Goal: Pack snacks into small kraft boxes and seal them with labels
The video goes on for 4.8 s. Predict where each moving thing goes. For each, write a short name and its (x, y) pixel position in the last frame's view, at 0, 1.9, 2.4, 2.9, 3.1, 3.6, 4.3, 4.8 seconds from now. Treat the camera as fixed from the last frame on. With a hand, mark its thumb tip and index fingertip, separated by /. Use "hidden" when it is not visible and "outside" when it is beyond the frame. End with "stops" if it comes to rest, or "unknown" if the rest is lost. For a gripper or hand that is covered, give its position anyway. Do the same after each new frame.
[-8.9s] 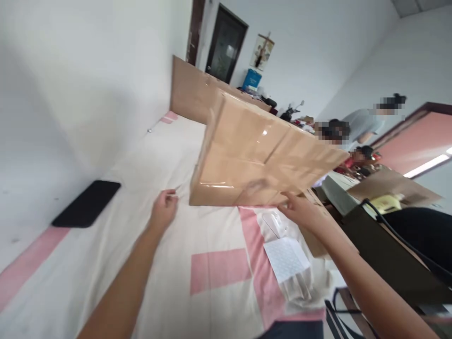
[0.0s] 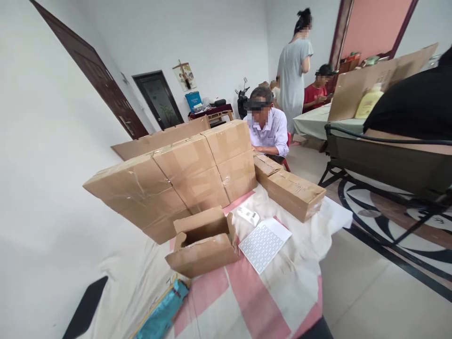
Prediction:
small kraft box: (203, 246) (203, 246) (203, 246) (203, 246) (202, 245) (201, 250) (202, 254) (201, 258)
teal snack packet: (162, 313) (162, 313) (162, 313) (162, 313) (171, 302) (118, 293) (208, 245) (214, 258)
right hand: (319, 295)/(320, 282) (271, 312)/(277, 312) (221, 338)/outside (230, 256)/(222, 253) (229, 245)/(220, 225) (230, 256)/(226, 261) (237, 254)/(233, 263) (236, 254)/(231, 257)

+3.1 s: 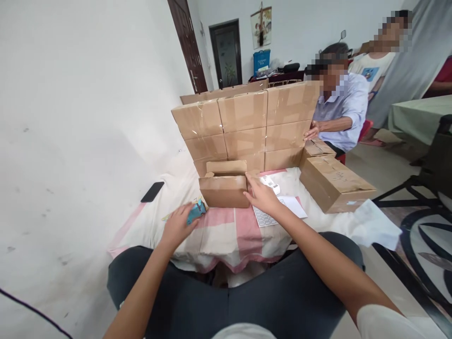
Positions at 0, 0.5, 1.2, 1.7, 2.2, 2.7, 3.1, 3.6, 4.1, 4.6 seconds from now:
small kraft box: (225, 187) (224, 191) (223, 193) (222, 195) (229, 199) (229, 201) (230, 202) (231, 199) stops
teal snack packet: (196, 212) (171, 187) (229, 190) (231, 195) (231, 193) hidden hidden hidden hidden hidden
left hand: (200, 223)/(197, 210) (173, 189)/(166, 184) (222, 193)/(225, 192) (226, 194)/(231, 189) (193, 209)/(216, 194) (210, 194)/(201, 180) (210, 196)/(210, 191) (222, 205)/(222, 194) stops
right hand: (246, 193)/(244, 176) (243, 199)/(239, 201) (249, 202)/(243, 205) (249, 200)/(244, 201) (254, 192)/(246, 185) (251, 195)/(254, 174) (252, 194)/(248, 181) (259, 181)/(254, 179) (275, 179)/(274, 186) (272, 182)/(275, 183)

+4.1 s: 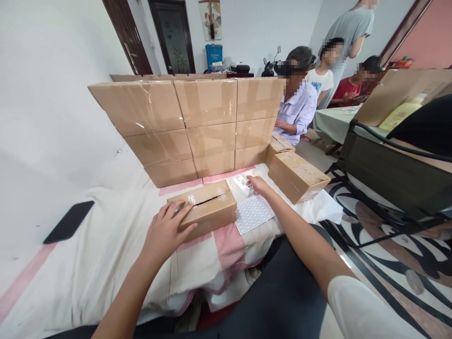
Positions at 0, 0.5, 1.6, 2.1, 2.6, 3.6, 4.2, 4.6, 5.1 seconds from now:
right hand: (247, 178)/(248, 185) (245, 182)/(249, 182) (246, 184)/(252, 184) (249, 187)/(256, 183) (249, 185)/(257, 183) (249, 189)/(257, 186) (248, 186)/(257, 185) (249, 188)/(258, 186) (248, 187)/(256, 192)

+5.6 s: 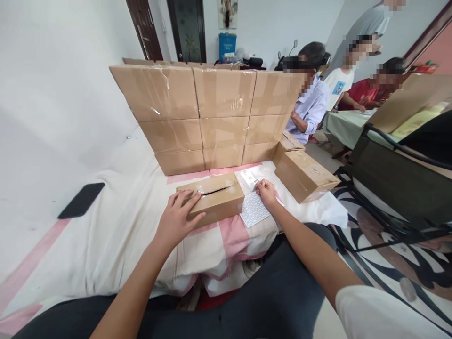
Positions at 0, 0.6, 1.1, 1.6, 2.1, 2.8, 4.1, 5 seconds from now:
white sheet of labels: (256, 208) (256, 208) (256, 208) (256, 208) (256, 208) (256, 208) (254, 227) (236, 259)
small sealing sticker: hidden (254, 187) (252, 175) (247, 177) (216, 170) (214, 175) hidden hidden
left hand: (203, 212)/(201, 195) (202, 212)/(201, 195) (204, 210)/(201, 194) (199, 208)/(200, 198) (206, 223)/(205, 207) (204, 220)/(204, 209) (231, 245)/(231, 234) (220, 241)/(221, 238)
right hand: (256, 183)/(265, 187) (254, 186)/(264, 191) (253, 172)/(262, 181) (245, 177)/(250, 180) (214, 172)/(223, 175) (210, 180)/(227, 177) (248, 219)/(246, 216) (225, 242)/(221, 241)

